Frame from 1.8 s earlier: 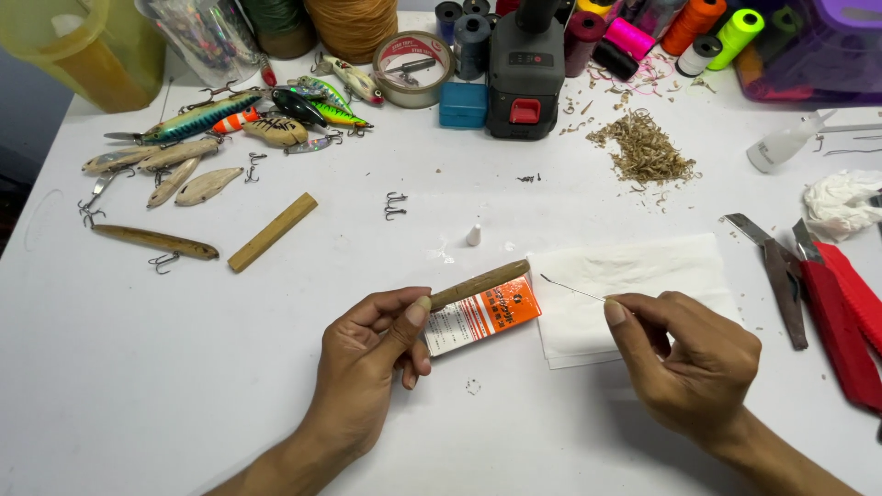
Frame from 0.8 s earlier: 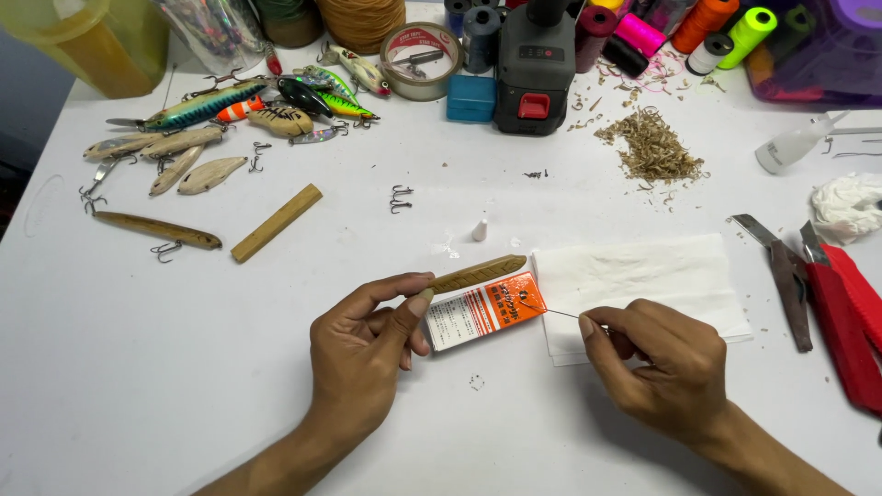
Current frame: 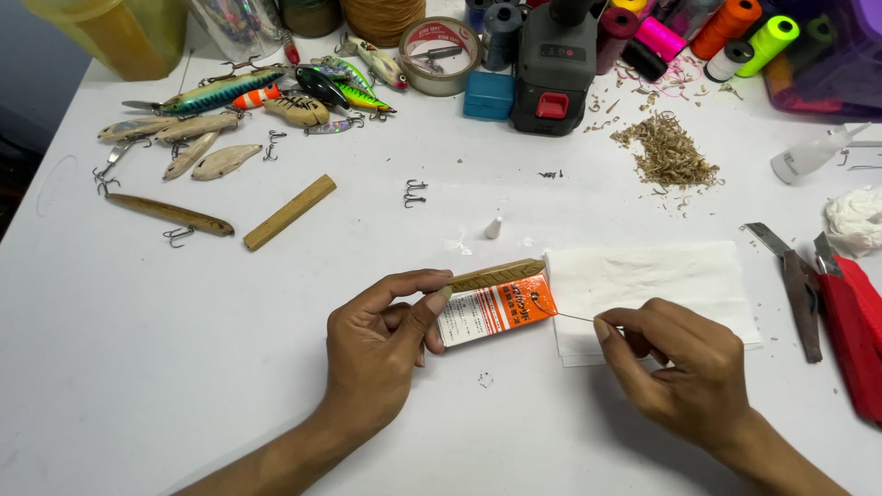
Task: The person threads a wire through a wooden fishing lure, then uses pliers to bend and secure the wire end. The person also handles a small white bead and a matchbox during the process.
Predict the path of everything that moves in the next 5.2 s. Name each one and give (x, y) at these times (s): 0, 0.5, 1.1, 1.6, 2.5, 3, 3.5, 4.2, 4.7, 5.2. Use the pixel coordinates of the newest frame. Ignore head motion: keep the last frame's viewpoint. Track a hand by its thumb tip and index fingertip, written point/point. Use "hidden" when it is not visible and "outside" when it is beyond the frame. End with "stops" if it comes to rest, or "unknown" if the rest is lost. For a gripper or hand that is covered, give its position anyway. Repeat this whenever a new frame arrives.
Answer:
carved wooden lure body: (495, 276) (498, 279) (510, 290) (511, 290) (511, 290) (508, 285) (506, 285) (505, 292) stops
thin metal wire: (568, 316) (577, 313) (582, 304) (584, 299) (558, 319) (574, 314) (573, 309) (601, 294) (588, 305) (580, 312)
left hand: (444, 296)/(451, 283) (445, 299)/(452, 283) (455, 307)/(462, 291) (455, 309)/(464, 293) (456, 308)/(466, 292) (455, 304)/(461, 290) (450, 301)/(456, 288) (442, 293)/(454, 292) (444, 293)/(459, 306) (444, 293)/(458, 310)
right hand: (605, 322)/(606, 326) (613, 322)/(613, 324) (622, 316)/(623, 314) (624, 312)/(623, 312) (597, 329)/(601, 325) (615, 320)/(614, 320) (609, 316)/(611, 317) (647, 306)/(644, 311) (630, 319)/(633, 317) (617, 324)/(621, 318)

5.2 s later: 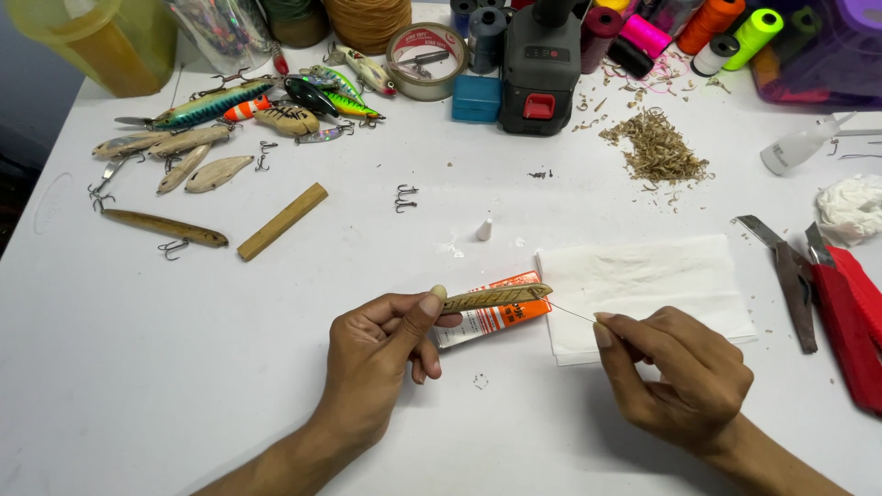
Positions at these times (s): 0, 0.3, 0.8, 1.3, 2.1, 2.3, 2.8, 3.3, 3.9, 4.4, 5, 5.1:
carved wooden lure body: (498, 296) (496, 295) (498, 295) (494, 278) (494, 281) (495, 282) (491, 283) (501, 297) (492, 316) (473, 296) (464, 260) (462, 258)
thin metal wire: (569, 311) (572, 310) (571, 311) (570, 320) (579, 302) (578, 303) (573, 304) (574, 296) (575, 309) (573, 308) (532, 326) (534, 336)
left hand: (434, 297)/(450, 313) (433, 296)/(449, 312) (435, 300)/(447, 317) (437, 301)/(446, 292) (444, 308)/(449, 290) (446, 310)/(448, 291) (439, 303)/(443, 291) (440, 306)/(447, 293) (433, 307)/(449, 300) (411, 279)/(438, 289) (401, 271)/(413, 276) (403, 275)/(413, 276)
right hand: (606, 322)/(610, 316) (611, 322)/(614, 315) (609, 321)/(613, 314) (608, 324)/(607, 325) (622, 311)/(620, 314) (622, 311)/(620, 316) (620, 313)/(615, 319) (617, 314)/(613, 315) (616, 314)/(615, 318) (611, 319)/(607, 318) (564, 350)/(562, 346) (556, 356)/(553, 356)

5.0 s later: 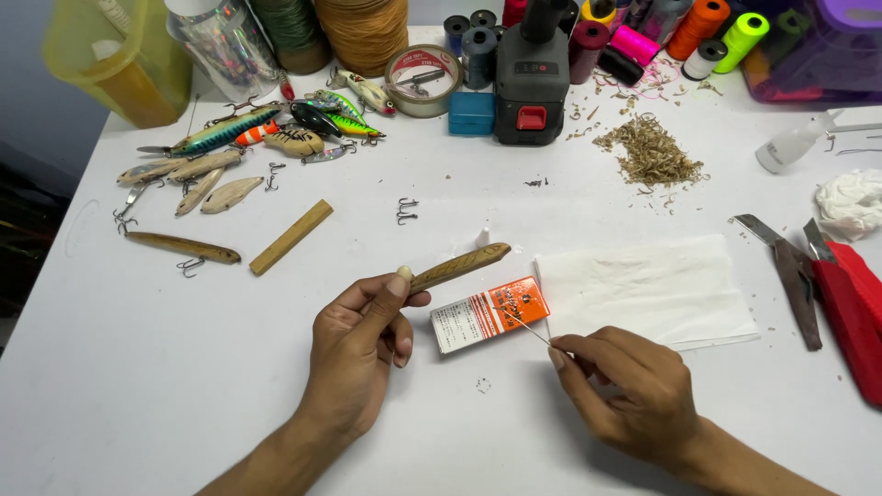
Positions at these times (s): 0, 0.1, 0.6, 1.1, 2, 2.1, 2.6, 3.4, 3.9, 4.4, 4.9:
carved wooden lure body: (460, 266) (459, 265) (450, 249) (440, 244) (457, 250) (460, 253) (460, 260) (456, 269) (458, 269) (598, 234) (688, 242)
thin metal wire: (528, 328) (531, 338) (533, 337) (522, 343) (512, 346) (512, 345) (512, 344) hidden hidden (516, 355) (516, 355)
left hand: (400, 279)/(413, 284) (402, 282)/(413, 283) (413, 292)/(417, 290) (428, 301)/(434, 282) (440, 310)/(445, 287) (447, 314)/(444, 286) (454, 323)/(447, 288) (455, 335)/(437, 289) (452, 337)/(426, 284) (448, 327)/(442, 294) (428, 296)/(425, 273)
right hand: (560, 350)/(557, 347) (553, 356)/(549, 356) (549, 357)/(551, 358) (536, 362)/(541, 361) (516, 364)/(537, 372) (516, 363)/(536, 371) (519, 364)/(540, 372) (460, 339)/(459, 317) (439, 326)/(450, 333) (593, 293)/(598, 275) (743, 271)/(729, 251)

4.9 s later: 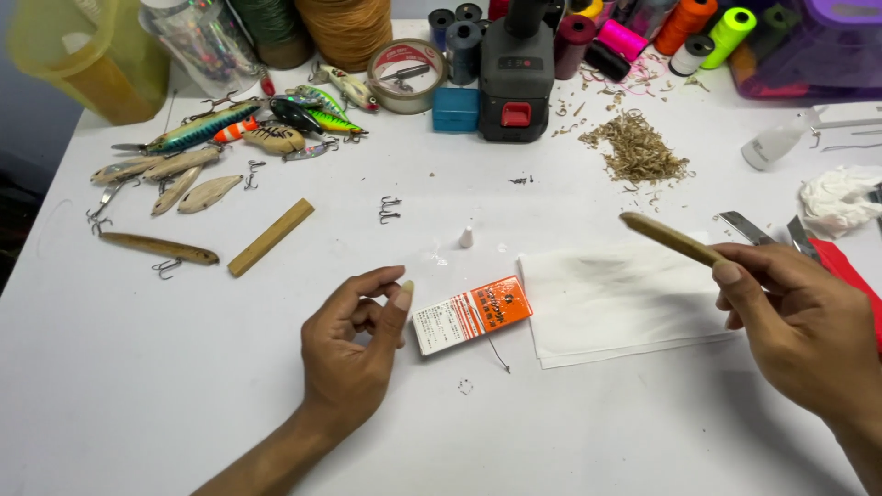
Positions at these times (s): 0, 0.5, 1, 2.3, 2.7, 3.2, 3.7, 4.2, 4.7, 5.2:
carved wooden lure body: (671, 240) (672, 256) (691, 235) (666, 262) (641, 296) (635, 311) (639, 314) (641, 302) (643, 299) (634, 313)
left hand: (405, 297)/(404, 273) (387, 273)/(385, 256) (393, 279)/(393, 262) (394, 280)/(393, 267) (393, 278)/(395, 272) stops
right hand: (725, 269)/(712, 249) (733, 266)/(715, 250) (746, 256)/(735, 235) (732, 274)/(703, 260) (703, 298)/(673, 284) (685, 320)/(662, 297) (683, 320)/(672, 298) (698, 315)/(679, 294) (704, 316)/(680, 307) (687, 324)/(673, 308)

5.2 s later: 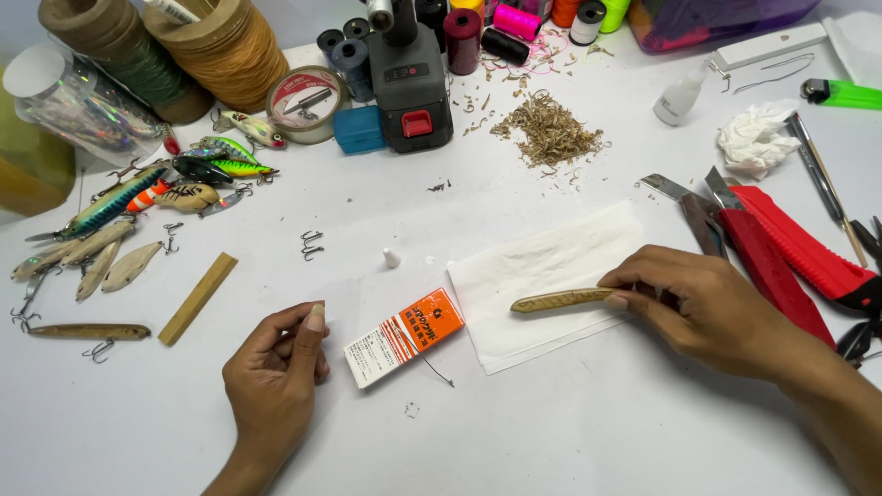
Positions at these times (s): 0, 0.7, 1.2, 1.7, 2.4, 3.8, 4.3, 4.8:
small translucent glue bottle: (679, 99) (679, 99) (679, 99) (679, 99) (679, 99) (679, 99) (682, 95) (694, 59)
left hand: (316, 320)/(322, 311) (317, 321)/(322, 310) (317, 321)/(325, 312) (318, 322)/(324, 313) (318, 322)/(324, 311) (319, 322)/(325, 310) (316, 313)/(318, 301) (327, 297)/(329, 280)
right hand: (614, 302)/(601, 287) (610, 305)/(597, 285) (608, 306)/(597, 287) (611, 302)/(598, 283) (672, 240)/(651, 227) (690, 112)/(727, 85) (670, 78)/(704, 112) (672, 68)/(718, 99)

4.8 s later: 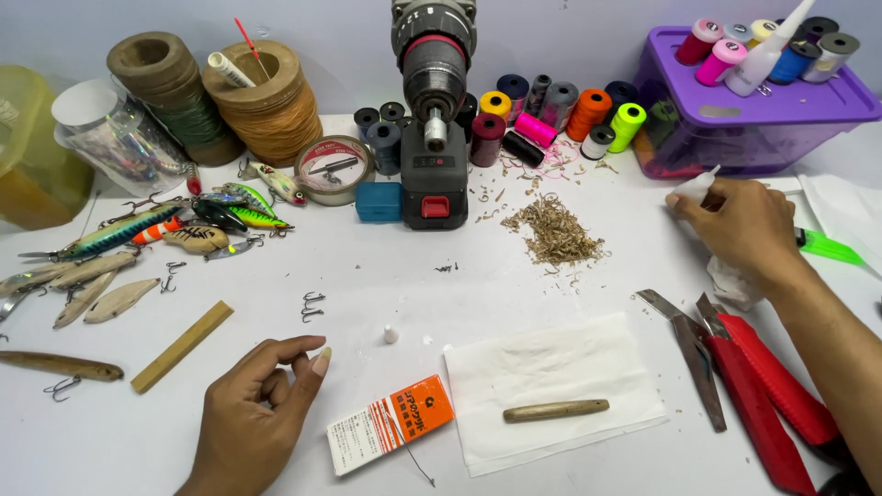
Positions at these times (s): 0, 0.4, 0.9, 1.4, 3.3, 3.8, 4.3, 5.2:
thin metal wire: (420, 467) (420, 467) (420, 467) (420, 467) (420, 467) (420, 467) (420, 467) (419, 438)
orange and white small box: (390, 424) (390, 424) (390, 424) (390, 424) (390, 424) (390, 424) (390, 424) (385, 403)
left hand: (321, 366)/(326, 346) (354, 340)/(355, 315) (355, 334)/(355, 313) (262, 357)/(262, 351) (254, 357)/(253, 350) (276, 373)/(273, 360) (371, 480)/(336, 386) (343, 458)/(329, 399)
right hand: (670, 194)/(709, 228) (669, 190)/(717, 194) (754, 259)/(775, 230) (781, 305)/(779, 295) unknown

